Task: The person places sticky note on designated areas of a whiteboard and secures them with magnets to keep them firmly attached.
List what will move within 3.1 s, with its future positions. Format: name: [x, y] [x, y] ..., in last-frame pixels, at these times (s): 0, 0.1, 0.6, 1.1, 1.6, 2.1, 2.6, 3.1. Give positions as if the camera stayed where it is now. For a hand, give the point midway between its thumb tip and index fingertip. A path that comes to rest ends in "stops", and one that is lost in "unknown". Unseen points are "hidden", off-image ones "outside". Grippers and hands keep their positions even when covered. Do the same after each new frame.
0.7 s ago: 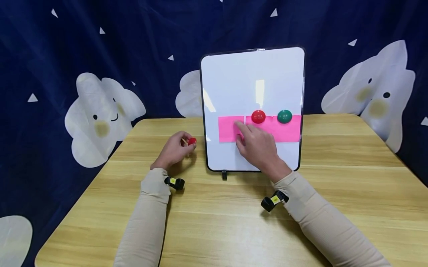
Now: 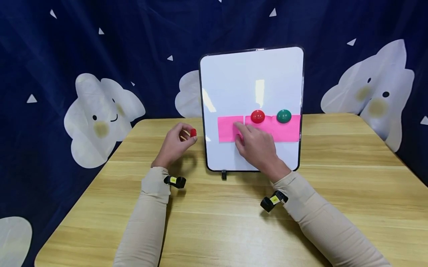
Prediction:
red round magnet: [193, 133] [192, 130] [195, 122] [206, 118] [216, 115] [227, 116] stops
left hand: [193, 134] [193, 132] [194, 123] [206, 118] [217, 115] [228, 116] stops

